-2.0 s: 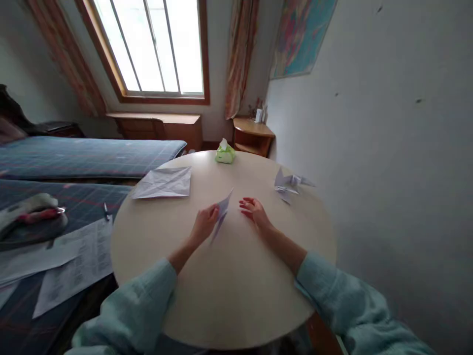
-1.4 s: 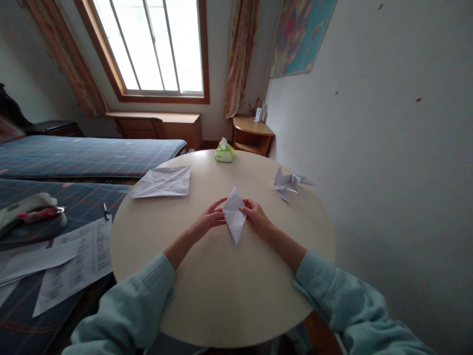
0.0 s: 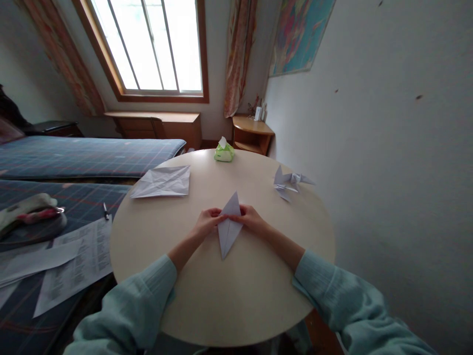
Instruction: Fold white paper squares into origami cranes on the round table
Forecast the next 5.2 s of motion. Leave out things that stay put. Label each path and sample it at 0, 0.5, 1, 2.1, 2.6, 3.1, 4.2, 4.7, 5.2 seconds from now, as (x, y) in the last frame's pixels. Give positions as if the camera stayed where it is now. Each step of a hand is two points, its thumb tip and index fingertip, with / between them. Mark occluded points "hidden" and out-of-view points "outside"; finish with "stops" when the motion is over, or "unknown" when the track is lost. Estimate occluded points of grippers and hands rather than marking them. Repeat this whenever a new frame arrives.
partly folded white origami paper: (230, 224) (227, 215) (225, 215) (223, 219) (228, 222) (230, 211) (232, 215) (231, 224) (230, 222)
left hand: (229, 215)/(227, 215) (224, 210)/(220, 211) (226, 211)/(226, 209) (229, 216)/(228, 211) (224, 226)/(226, 209) (228, 221)/(231, 222) (227, 220)/(231, 218) (224, 219)/(233, 220) (226, 231)/(234, 221)
right hand: (230, 217)/(228, 213) (233, 212)/(234, 212) (234, 208)/(233, 207) (238, 207)/(236, 208) (233, 219)/(230, 211) (237, 224)/(234, 219) (236, 220)/(233, 221) (241, 220)/(235, 220) (235, 229)/(235, 228)

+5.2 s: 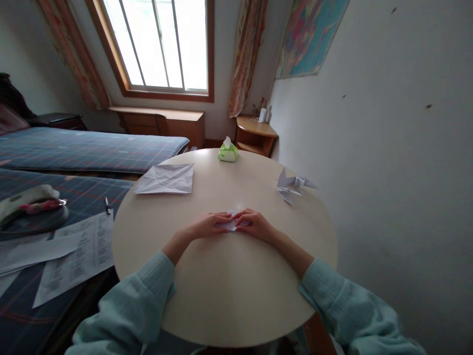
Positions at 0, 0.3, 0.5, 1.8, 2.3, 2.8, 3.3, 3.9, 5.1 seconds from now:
partly folded white origami paper: (231, 223) (232, 222) (233, 223) (235, 223) (233, 215) (232, 218) (231, 220) (239, 223) (242, 219)
left hand: (226, 232)/(236, 222) (229, 223)/(234, 221) (227, 223)/(232, 222) (231, 226)/(234, 213) (228, 219)/(229, 209) (228, 207)/(226, 198) (234, 218)/(232, 217) (235, 230)/(240, 225) (232, 221)/(233, 223)
right hand: (236, 230)/(236, 228) (236, 222)/(234, 222) (237, 223)/(233, 217) (240, 217)/(237, 217) (248, 202)/(247, 197) (242, 212)/(246, 199) (236, 221)/(239, 208) (251, 232)/(235, 206) (243, 217)/(240, 209)

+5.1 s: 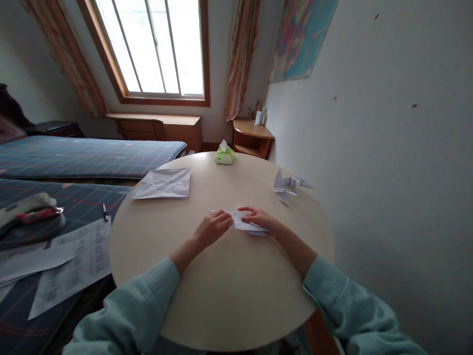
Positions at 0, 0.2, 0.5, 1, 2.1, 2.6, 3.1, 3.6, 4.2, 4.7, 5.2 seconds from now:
partly folded white origami paper: (239, 221) (239, 227) (238, 223) (232, 216) (236, 219) (236, 228) (232, 228) (232, 225) (232, 226) (228, 230) (227, 220)
left hand: (230, 223)/(231, 224) (230, 229)/(233, 230) (227, 227)/(230, 228) (229, 226)/(231, 226) (228, 224)/(233, 222) (224, 221)/(234, 224) (229, 234)/(231, 225) (230, 226)/(229, 224) (230, 232)/(227, 222) (231, 224)/(231, 226) (230, 213)/(226, 217)
right hand: (241, 218)/(237, 210) (239, 225)/(238, 219) (241, 220)/(239, 209) (236, 230)/(235, 226) (239, 219)/(243, 218) (240, 218)/(240, 219) (237, 232)/(238, 232) (236, 229)/(236, 224) (237, 232)/(236, 220) (237, 231)/(236, 220) (233, 218)/(243, 199)

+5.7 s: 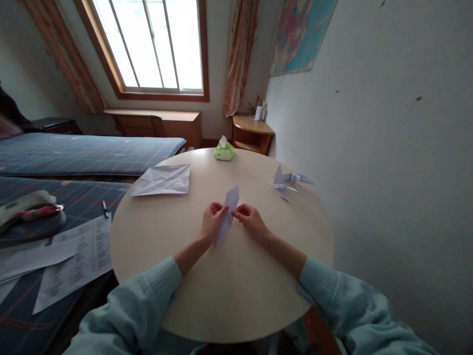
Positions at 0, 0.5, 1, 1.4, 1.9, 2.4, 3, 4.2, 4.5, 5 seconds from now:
left hand: (228, 206)/(222, 209) (233, 208)/(226, 212) (235, 213)/(233, 216) (237, 213)/(235, 215) (233, 208)/(229, 205) (233, 210)/(232, 213) (232, 209)/(233, 212) (232, 210)/(228, 208) (235, 214)/(230, 217) (232, 210)/(231, 205)

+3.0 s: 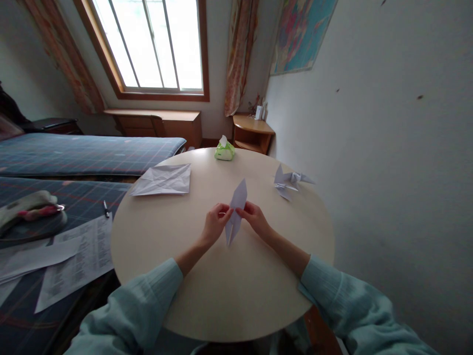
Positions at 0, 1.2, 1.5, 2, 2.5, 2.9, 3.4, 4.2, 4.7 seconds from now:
partly folded white origami paper: (236, 212) (235, 214) (236, 214) (237, 214) (233, 197) (233, 211) (231, 213) (233, 215) (234, 215)
left hand: (233, 209)/(233, 212) (233, 210)/(229, 208) (235, 214)/(231, 217) (233, 210)/(231, 205) (227, 205)/(230, 205) (232, 208)/(233, 211) (232, 208)/(233, 210) (235, 211)/(233, 213) (233, 209)/(232, 197)
right hand: (236, 209)/(235, 208) (235, 212)/(233, 210) (235, 212)/(238, 215) (237, 210)/(237, 211) (242, 204)/(241, 200) (241, 208)/(237, 205) (240, 207)/(237, 203) (236, 211)/(237, 210) (238, 208)/(239, 207)

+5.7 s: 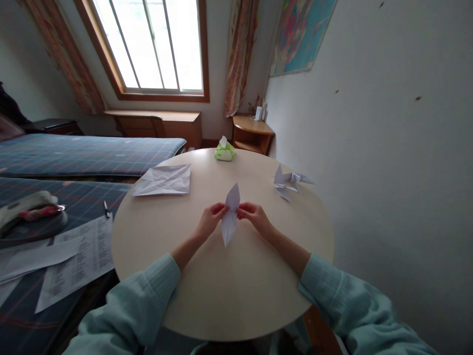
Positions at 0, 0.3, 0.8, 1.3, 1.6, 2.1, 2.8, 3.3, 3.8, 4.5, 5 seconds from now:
partly folded white origami paper: (231, 213) (231, 215) (230, 211) (229, 202) (232, 203) (236, 205) (234, 214) (231, 221) (232, 220) (233, 209) (231, 208)
left hand: (231, 208)/(231, 210) (231, 209)/(226, 207) (231, 213)/(230, 204) (228, 208)/(230, 207) (233, 215)/(235, 217) (233, 213)/(232, 213) (233, 213)/(231, 216) (231, 208)/(230, 209) (230, 206)/(229, 205) (232, 220)/(230, 218) (232, 221)/(229, 219)
right hand: (237, 210)/(236, 210) (237, 212)/(244, 209) (236, 215)/(235, 204) (237, 212)/(240, 206) (239, 208)/(234, 206) (237, 212)/(240, 208) (235, 214)/(238, 214) (232, 221)/(236, 220) (233, 220)/(236, 219) (242, 204)/(242, 201) (238, 209)/(237, 208)

